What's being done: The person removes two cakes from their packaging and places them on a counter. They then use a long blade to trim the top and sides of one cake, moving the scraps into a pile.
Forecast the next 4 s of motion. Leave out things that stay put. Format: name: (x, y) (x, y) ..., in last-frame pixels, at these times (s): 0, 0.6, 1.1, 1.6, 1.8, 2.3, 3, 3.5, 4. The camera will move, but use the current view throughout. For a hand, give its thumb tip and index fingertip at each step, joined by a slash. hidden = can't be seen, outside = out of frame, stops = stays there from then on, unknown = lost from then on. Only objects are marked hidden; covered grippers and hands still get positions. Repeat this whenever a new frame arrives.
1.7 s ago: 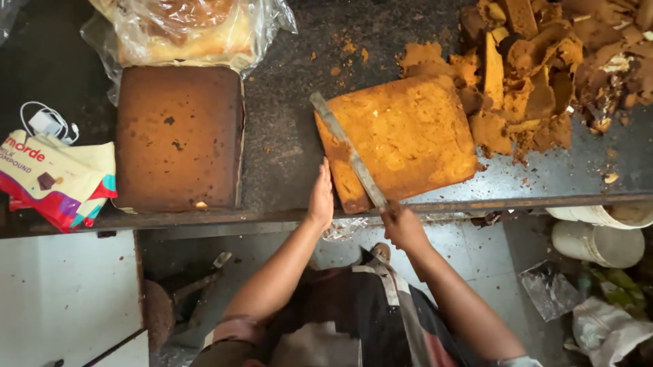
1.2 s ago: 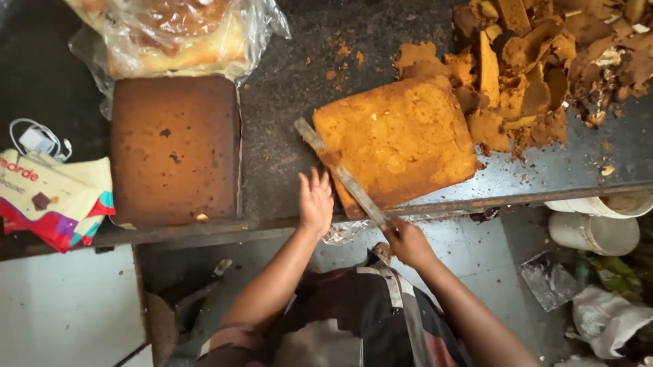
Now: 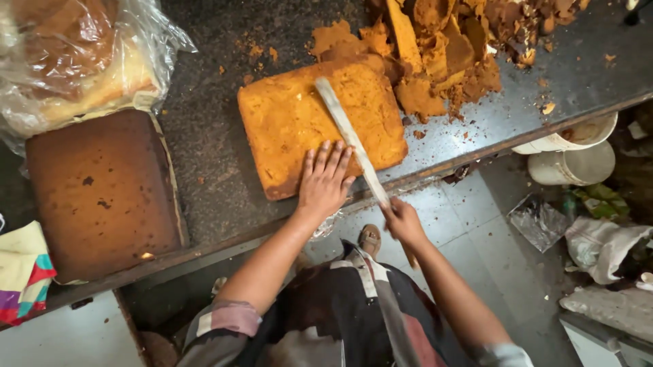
long knife with wooden handle: (365, 168) (339, 164) (356, 153) (306, 175) (343, 175) (330, 190) (306, 195) (303, 207) (334, 181)
left hand: (352, 177)/(347, 147) (351, 175)/(347, 146) (325, 180)/(309, 153) (316, 192)/(300, 165) (316, 193)/(297, 166) (317, 192)/(300, 164) (313, 192)/(300, 165) (305, 193)/(297, 165) (282, 169)/(264, 140)
right hand: (382, 204)/(387, 217) (366, 203)/(374, 216) (375, 193)/(378, 205) (337, 210)/(347, 218) (360, 208)/(365, 219) (351, 221)/(362, 230) (343, 227)/(354, 233) (343, 233)/(356, 237) (358, 218)/(366, 227)

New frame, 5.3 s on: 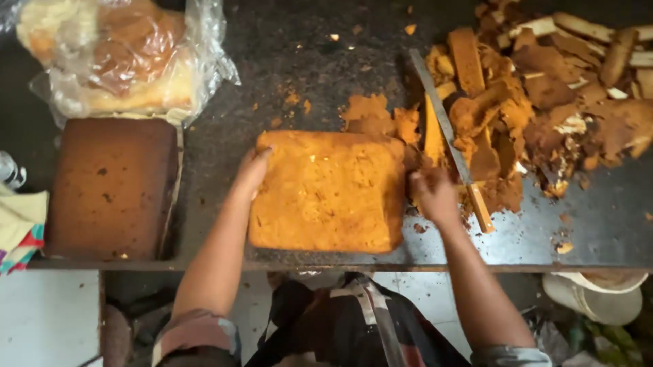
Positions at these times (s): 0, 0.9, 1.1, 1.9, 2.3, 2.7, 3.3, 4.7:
orange sponge cake: (326, 191) (292, 181) (307, 178) (313, 184) (310, 182) (308, 180) (308, 180) (304, 187)
long knife with wooden handle: (451, 143) (451, 143) (451, 143) (453, 133) (459, 133) (455, 146) (389, 175) (341, 196)
left hand: (275, 144)/(268, 142) (202, 221)/(191, 184) (241, 186)/(232, 168) (268, 170)/(237, 151) (368, 194)/(358, 160) (358, 197)/(351, 161) (359, 194)/(351, 157) (355, 197)/(347, 161)
right hand: (417, 177)/(430, 171) (394, 213)/(374, 195) (359, 174)/(375, 155) (454, 186)/(479, 176) (467, 199)/(484, 181) (445, 193)/(446, 193) (398, 226)/(392, 235) (364, 239)/(363, 261)

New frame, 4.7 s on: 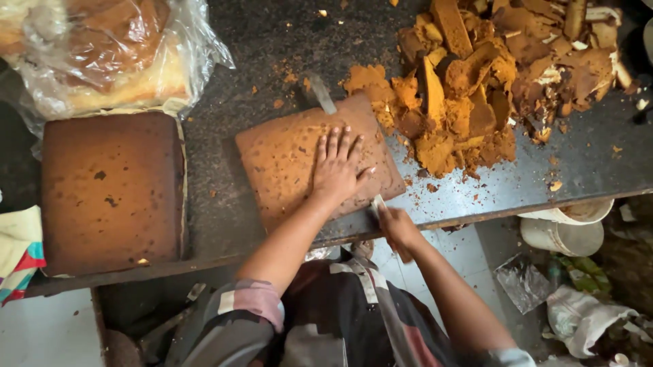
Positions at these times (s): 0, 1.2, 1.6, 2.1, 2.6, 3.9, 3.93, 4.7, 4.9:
orange sponge cake: (320, 164) (312, 162) (312, 151) (308, 152) (315, 154) (314, 162) (314, 164) (272, 203) (279, 199)
long knife with wooden handle: (357, 168) (302, 186) (296, 190) (272, 200) (276, 214) (397, 95) (396, 93) (342, 135) (367, 128)
broad sheet of brown cake crust: hidden hidden hidden hidden hidden (423, 80) (412, 83) (384, 91) (384, 91)
left hand: (372, 166)/(358, 133) (322, 181)/(304, 148) (309, 189)/(294, 158) (309, 190)/(294, 157) (312, 195)/(298, 161) (303, 195)/(281, 165) (302, 192)/(280, 164) (242, 184)/(210, 163) (271, 178)/(234, 159)
right hand: (382, 208)/(384, 229) (341, 217)/(348, 239) (334, 220)/(340, 241) (322, 232)/(332, 254) (329, 248)/(341, 266) (402, 148)/(401, 159) (401, 148)/(403, 156) (359, 186)/(357, 187) (378, 193)/(381, 184)

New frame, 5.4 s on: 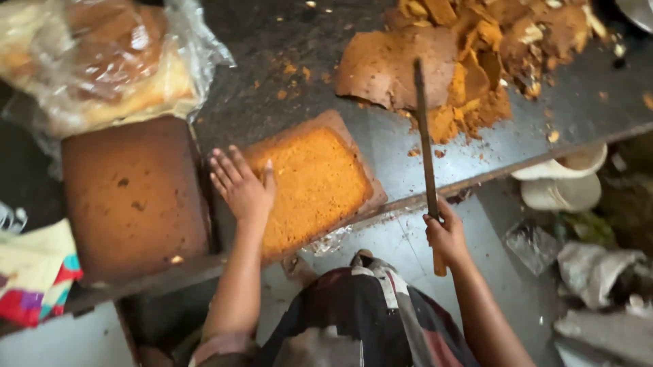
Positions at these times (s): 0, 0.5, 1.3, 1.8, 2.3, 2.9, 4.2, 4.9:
long knife with wooden handle: (428, 168) (394, 150) (370, 180) (374, 180) (376, 182) (368, 176) (378, 181) (379, 198)
left hand: (280, 163)/(241, 145) (308, 174)/(276, 163) (352, 176)/(331, 151) (360, 173)/(342, 148) stops
right hand: (425, 218)/(428, 203) (408, 203)/(411, 177) (392, 227)/(388, 203) (396, 224)/(391, 200) (401, 229)/(393, 200) (395, 217)/(389, 195) (403, 223)/(400, 205) (402, 237)/(398, 214)

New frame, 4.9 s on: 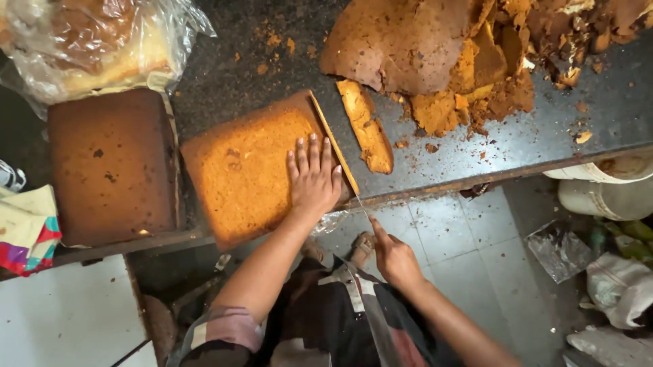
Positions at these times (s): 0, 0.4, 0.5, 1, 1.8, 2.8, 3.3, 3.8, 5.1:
orange sponge cake: (268, 168) (268, 168) (268, 168) (254, 174) (258, 162) (264, 160) (264, 160) (264, 160) (261, 171)
long knife with wooden handle: (356, 194) (354, 188) (350, 180) (372, 166) (350, 134) (346, 187) (346, 183) (343, 175) (361, 152)
left hand: (338, 166)/(325, 137) (336, 167)/(323, 139) (336, 168)/(323, 140) (250, 182)/(221, 167) (219, 201)/(193, 177) (336, 175)/(328, 144) (337, 175)/(329, 143) (336, 178)/(328, 146) (316, 202)/(308, 174)
right hand: (375, 239)/(373, 214) (373, 234)/(372, 213) (368, 221)/(366, 202) (377, 218)/(382, 213) (346, 187)/(349, 180) (354, 236)/(355, 214) (357, 233)/(357, 209) (356, 235)/(356, 209) (377, 201)/(379, 195)

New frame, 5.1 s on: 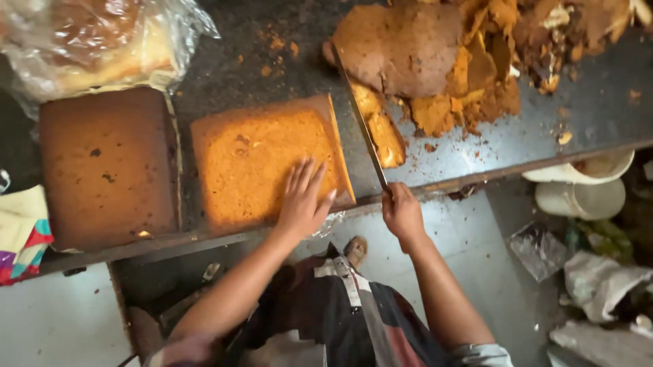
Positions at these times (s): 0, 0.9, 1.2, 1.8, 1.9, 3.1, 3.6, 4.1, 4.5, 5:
orange sponge cake: (271, 164) (285, 150) (281, 143) (275, 139) (277, 136) (280, 143) stops
long knife with wooden handle: (369, 145) (357, 124) (375, 140) (365, 172) (359, 167) (328, 108) (339, 143) (342, 162) (350, 182) (355, 191)
thin strip of cake edge: hidden hidden hidden hidden hidden hidden hidden (334, 115) (340, 118) (348, 127)
left hand: (329, 193)/(320, 165) (216, 151)/(215, 146) (275, 199)/(248, 154) (304, 209)/(298, 172) (313, 199)/(306, 163) (330, 136)/(320, 106) (338, 152)/(329, 121) (341, 171)/(331, 141) stops
right hand: (386, 192)/(388, 187) (365, 149)/(366, 144) (377, 188)/(380, 183) (367, 215)/(369, 193) (365, 214)/(363, 193) (339, 148)/(334, 132) (354, 185)/(349, 168) (359, 205)/(354, 184) (367, 225)/(364, 207) (366, 230)/(365, 216)

